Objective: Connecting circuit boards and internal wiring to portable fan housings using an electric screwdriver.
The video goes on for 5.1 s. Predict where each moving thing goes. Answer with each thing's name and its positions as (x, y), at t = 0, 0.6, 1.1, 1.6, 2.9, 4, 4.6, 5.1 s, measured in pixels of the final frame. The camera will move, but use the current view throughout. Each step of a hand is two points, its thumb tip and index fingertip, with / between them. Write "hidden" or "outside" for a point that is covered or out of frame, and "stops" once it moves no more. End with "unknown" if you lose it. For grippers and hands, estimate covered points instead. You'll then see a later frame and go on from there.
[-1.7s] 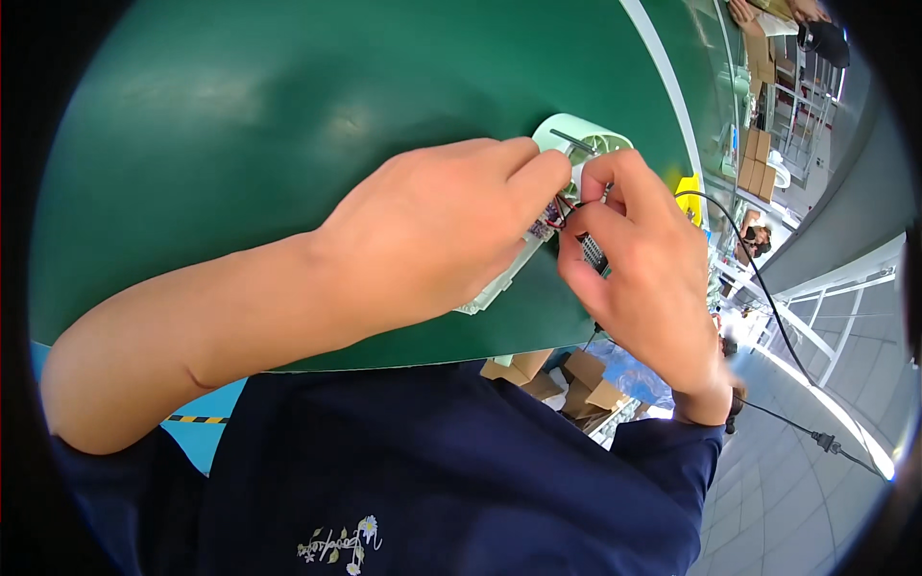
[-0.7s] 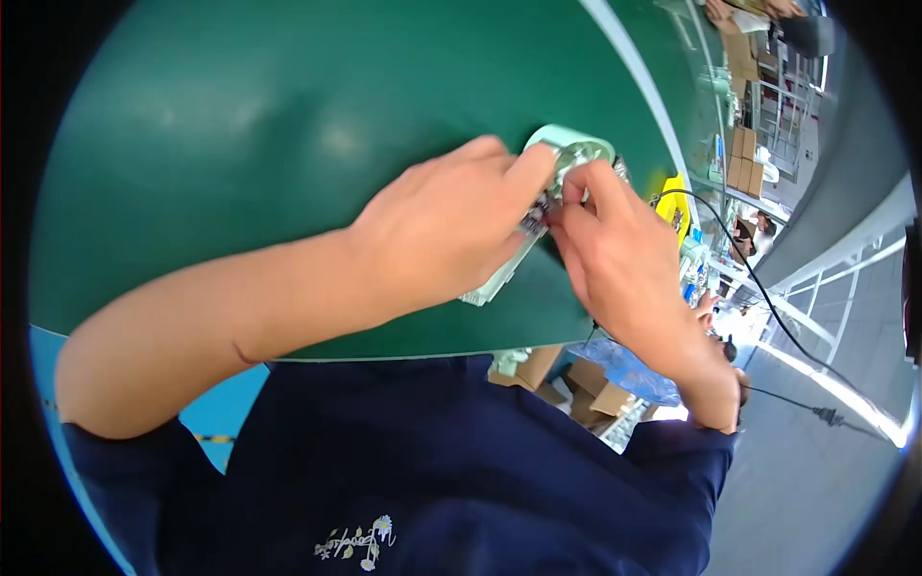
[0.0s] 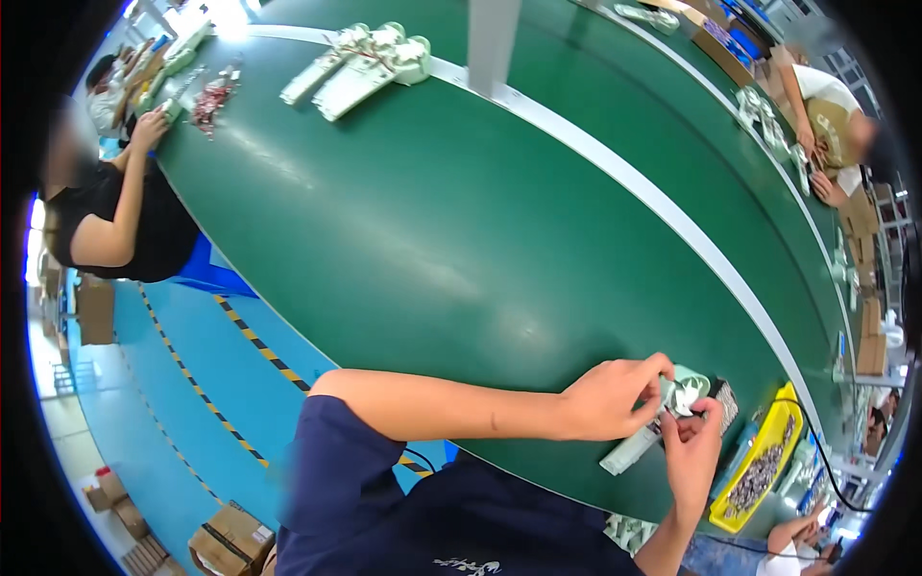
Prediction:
mint green portable fan housing: (666, 418) (729, 312) (744, 206) (760, 210) hidden hidden hidden hidden
mint green portable fan housing: (375, 76) (365, 79) (435, 141) (629, 332) (657, 391) (653, 391) (647, 384) (651, 383)
teal electric screwdriver: (738, 454) (738, 454) (738, 454) (738, 454) (738, 454) (738, 454) (781, 482) (768, 474)
left hand: (653, 396)/(665, 371) (370, 96)/(343, 79) (436, 175)/(413, 137) (598, 374)/(608, 314) (647, 379)/(654, 378) (634, 401)/(647, 394) (625, 395)/(638, 389) (628, 392)/(643, 388)
right hand: (669, 419)/(694, 403) (740, 301)/(755, 280) (757, 212)/(777, 207) (727, 458)/(737, 441) (649, 418)/(667, 394) (709, 447)/(729, 431) (787, 514)/(797, 470) (761, 536)/(801, 454)

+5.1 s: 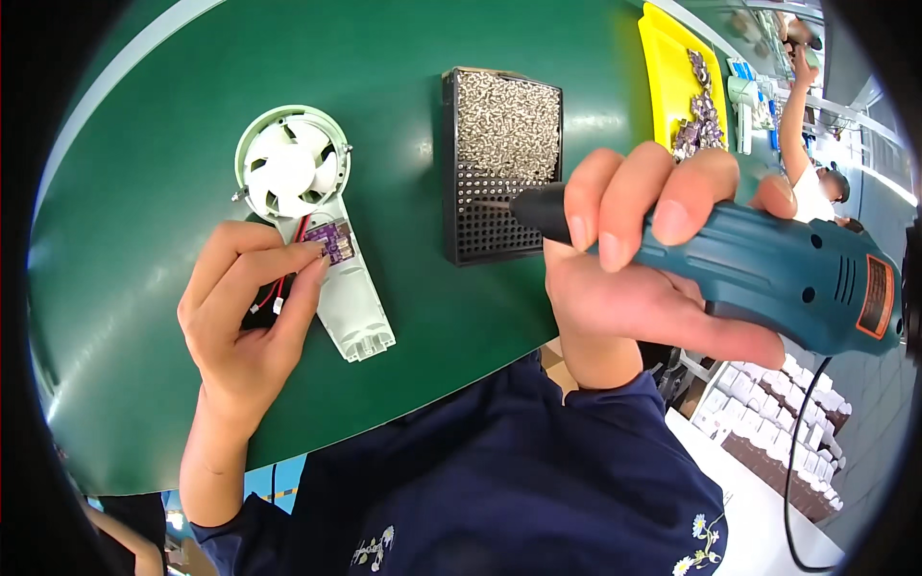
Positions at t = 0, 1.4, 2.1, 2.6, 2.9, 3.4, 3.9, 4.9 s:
mint green portable fan housing: (316, 225) (333, 229) (339, 226) (341, 233) (342, 226) (332, 234) (332, 234) (344, 224)
teal electric screwdriver: (728, 259) (491, 509) (646, 161) (590, 194) (590, 194) (590, 194) (590, 194) hidden
left hand: (309, 265)/(303, 252) (327, 258)/(322, 240) (337, 255)/(328, 229) (348, 260)/(330, 224) (339, 253)/(324, 220) (340, 252)/(324, 229) (342, 260)/(321, 235) (352, 246)/(333, 218)

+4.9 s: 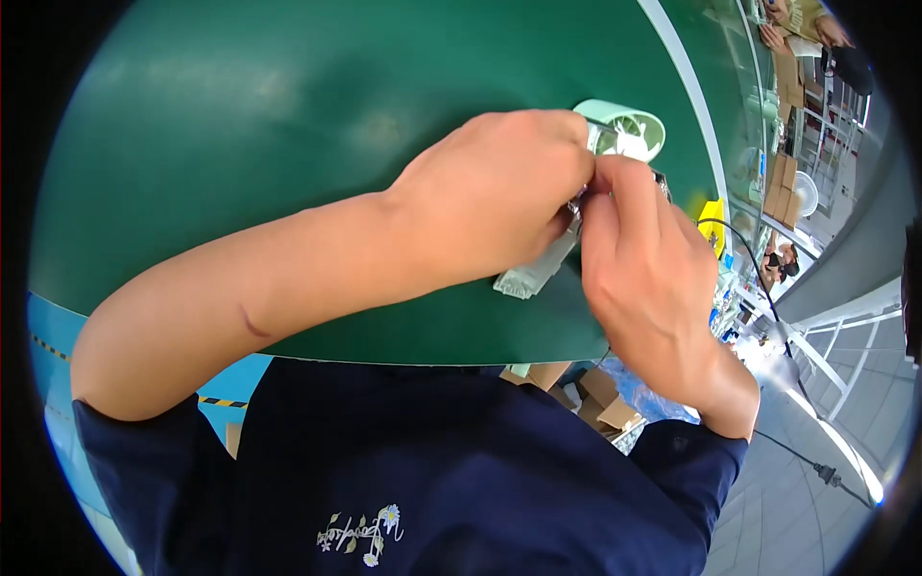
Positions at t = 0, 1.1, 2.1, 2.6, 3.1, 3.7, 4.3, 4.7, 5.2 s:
mint green portable fan housing: (579, 199) (570, 196) (581, 203) (585, 203) (591, 202) (622, 6) outside stops
mint green portable fan housing: hidden hidden hidden hidden hidden hidden hidden outside (571, 186)
left hand: (552, 211)/(566, 185) (553, 210)/(582, 187) (552, 210)/(582, 187) (558, 213)/(582, 186) (562, 214)/(581, 190) (586, 29)/outside unknown
right hand: (607, 221)/(606, 207) (622, 221)/(621, 201) (613, 224)/(619, 213) (617, 217)/(622, 207) (615, 221)/(620, 210) (646, 11)/outside outside (686, 289)/(696, 280) (671, 254)/(677, 256)

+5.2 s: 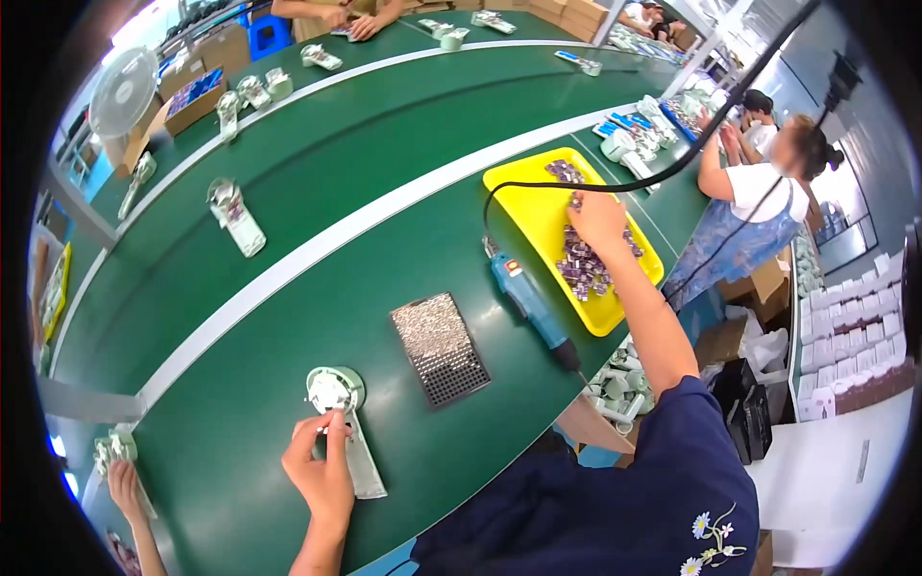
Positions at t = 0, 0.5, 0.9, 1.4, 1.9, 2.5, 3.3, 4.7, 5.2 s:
mint green portable fan housing: (344, 425) (354, 421) (359, 423) (361, 420) (367, 418) (366, 421) stops
teal electric screwdriver: (530, 305) (530, 305) (530, 305) (530, 305) (530, 305) (530, 305) (566, 267) (467, 399) (383, 449)
small purple circuit board: hidden (467, 362) (377, 428) (379, 427) (380, 426) (383, 426) (370, 430) stops
left hand: (336, 420)/(338, 418) (353, 428)/(350, 419) stops
right hand: (571, 209)/(578, 198) (480, 376)/(459, 340) (392, 436)/(365, 420) (397, 434)/(371, 419) (396, 433)/(373, 419) (401, 433)/(378, 412) (605, 269)/(546, 240) (545, 486)/(428, 341) (441, 539)/(320, 424)

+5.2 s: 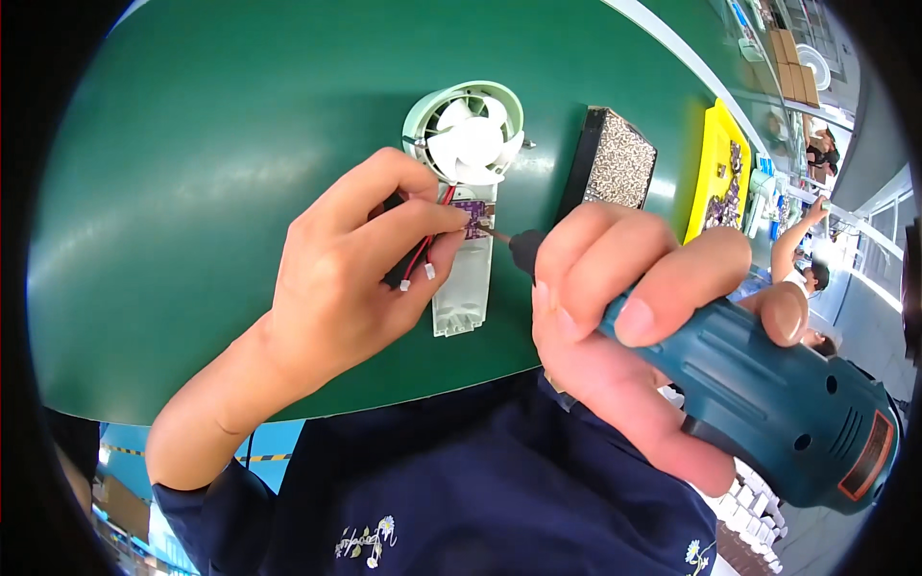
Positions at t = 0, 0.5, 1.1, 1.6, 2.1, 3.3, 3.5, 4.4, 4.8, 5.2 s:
mint green portable fan housing: (465, 202) (470, 202) (470, 202) (475, 200) (472, 200) (469, 201) (472, 204) (483, 196) (497, 194) (487, 197)
teal electric screwdriver: (713, 367) (750, 325) (679, 208) stops
left hand: (439, 236)/(449, 219) (446, 233)/(456, 215) (450, 233)/(468, 206) (451, 230)/(471, 199) (458, 236)/(470, 212) (448, 236)/(459, 194) (454, 234)/(462, 190) (466, 212)/(458, 157) (472, 211)/(468, 125) (470, 222)/(469, 122)
right hand: (689, 532)/(834, 321) (757, 407)/(774, 277) (527, 266)/(539, 235) (529, 200)/(513, 160) (519, 222)/(516, 199) (517, 221)/(514, 211) (522, 224)/(514, 211) (529, 212)/(507, 194) (547, 213)/(513, 183) (493, 222)/(459, 200)

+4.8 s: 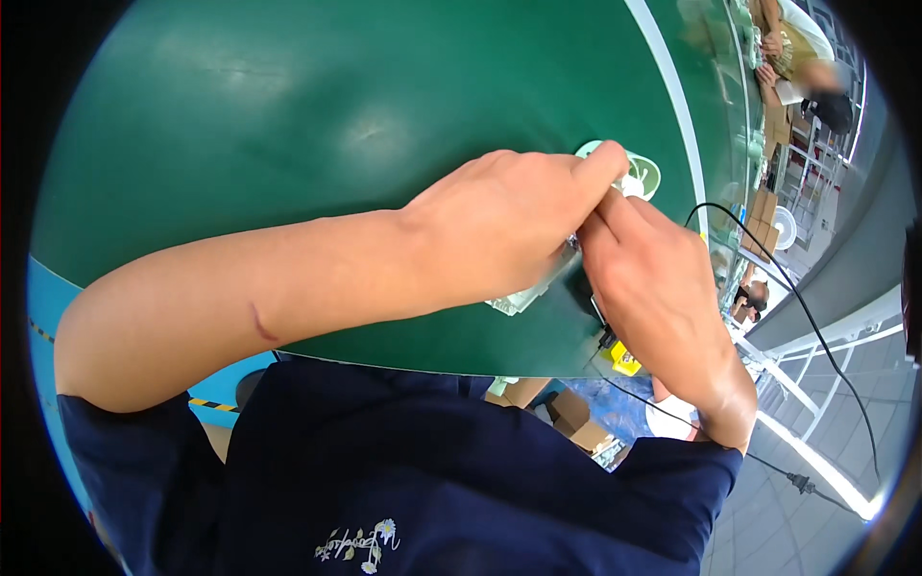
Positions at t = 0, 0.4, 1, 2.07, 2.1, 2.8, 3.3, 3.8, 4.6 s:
mint green portable fan housing: (579, 230) (573, 229) (578, 225) (572, 229) (572, 229) (578, 223) (660, 131) (674, 16) (734, 49)
left hand: (550, 233)/(592, 178) (543, 240)/(593, 176) (531, 239)/(589, 178) (536, 237)/(597, 176) (539, 237)/(600, 174) (550, 228)/(605, 161) (580, 74)/(591, 35) (553, 35)/(556, 29) unknown
right hand: (602, 259)/(594, 229) (571, 248)/(570, 223) (619, 233)/(616, 219) (603, 257)/(611, 245) (603, 258)/(610, 246) (609, 247)/(600, 220) (691, 131)/(692, 115) (699, 31)/(704, 11) (477, 335)/(473, 322)

